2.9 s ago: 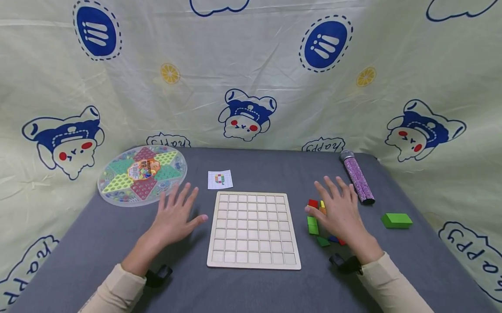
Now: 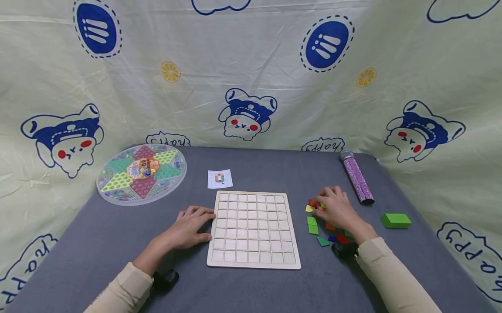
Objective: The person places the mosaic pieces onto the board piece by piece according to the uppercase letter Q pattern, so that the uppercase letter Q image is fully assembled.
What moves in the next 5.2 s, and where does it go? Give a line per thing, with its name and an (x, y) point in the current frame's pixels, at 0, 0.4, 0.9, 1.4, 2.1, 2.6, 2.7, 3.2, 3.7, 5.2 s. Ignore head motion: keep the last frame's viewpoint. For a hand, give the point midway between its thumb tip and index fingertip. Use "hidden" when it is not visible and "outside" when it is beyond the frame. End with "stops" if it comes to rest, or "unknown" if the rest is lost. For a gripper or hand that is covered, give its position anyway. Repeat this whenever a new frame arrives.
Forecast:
yellow quarter-circle mosaic tile: (309, 209) (309, 209) (304, 207) (299, 209) (299, 208) (301, 207) (302, 207) (301, 207) (296, 203) (256, 200)
right hand: (321, 208) (323, 212) (315, 210) (306, 210) (306, 209) (312, 208) (312, 208) (313, 208) (307, 203) (267, 201)

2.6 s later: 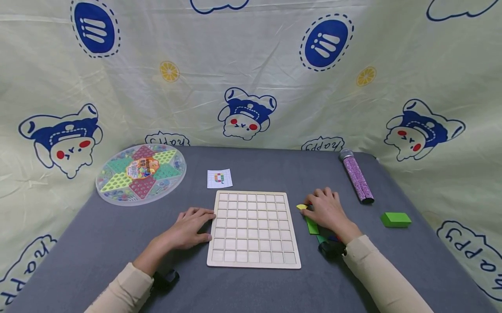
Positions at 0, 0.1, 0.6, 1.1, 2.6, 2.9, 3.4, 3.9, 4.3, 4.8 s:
yellow quarter-circle mosaic tile: (301, 207) (301, 207) (301, 207) (296, 203) (255, 199) (250, 199) (244, 201) (243, 204) stops
right hand: (311, 207) (312, 207) (312, 208) (307, 202) (266, 200) (260, 199) (256, 201) stops

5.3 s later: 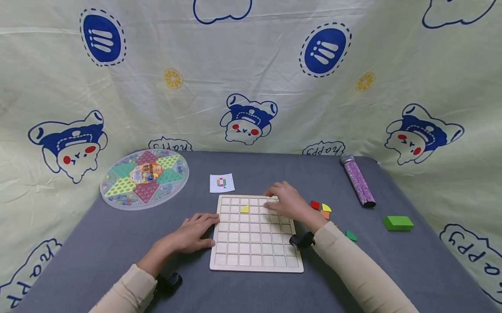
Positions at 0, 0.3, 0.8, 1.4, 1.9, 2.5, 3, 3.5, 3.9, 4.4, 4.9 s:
red square mosaic tile: (315, 204) (315, 204) (315, 204) (315, 204) (314, 205) (315, 205) (312, 202) (296, 200) (276, 203) (261, 205) (257, 205)
right hand: (273, 200) (287, 198) (308, 197) (320, 200) (324, 204) (325, 205) (322, 202) (304, 200) (287, 204) (272, 205) (267, 206)

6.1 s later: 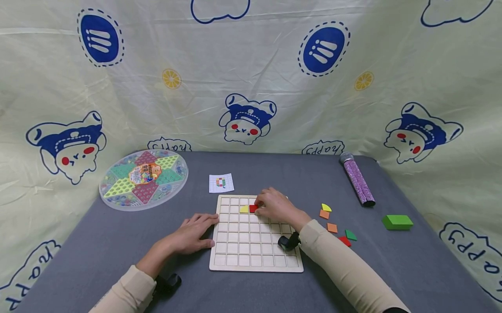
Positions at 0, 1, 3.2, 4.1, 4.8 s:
right hand: (264, 209) (269, 204) (337, 207) (331, 207) (332, 204)

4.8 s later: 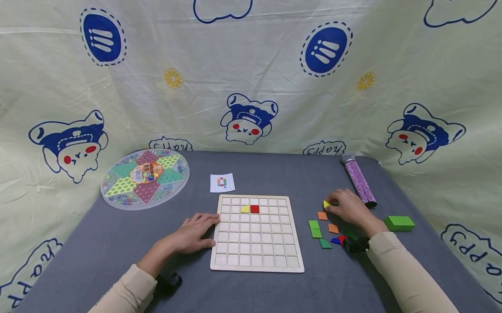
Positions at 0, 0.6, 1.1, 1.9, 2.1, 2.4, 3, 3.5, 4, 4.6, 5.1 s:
yellow quarter-circle mosaic tile: (326, 204) (308, 205) (287, 207) (266, 206) (264, 207) stops
right hand: (333, 205) (315, 205) (295, 207) (274, 207) (272, 207) (271, 209) (271, 209) (272, 208) (288, 205) (309, 213) (323, 220)

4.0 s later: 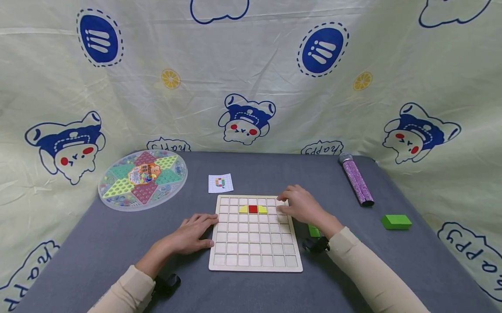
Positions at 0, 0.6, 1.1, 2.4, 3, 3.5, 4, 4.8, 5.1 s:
light green square mosaic tile: (311, 226) (311, 226) (311, 226) (311, 224) (310, 221) (302, 216) (289, 214) (270, 210) (267, 211)
right hand: (286, 204) (307, 213) (320, 219) (322, 223) (321, 220) (312, 216) (300, 214) (281, 211) (278, 212)

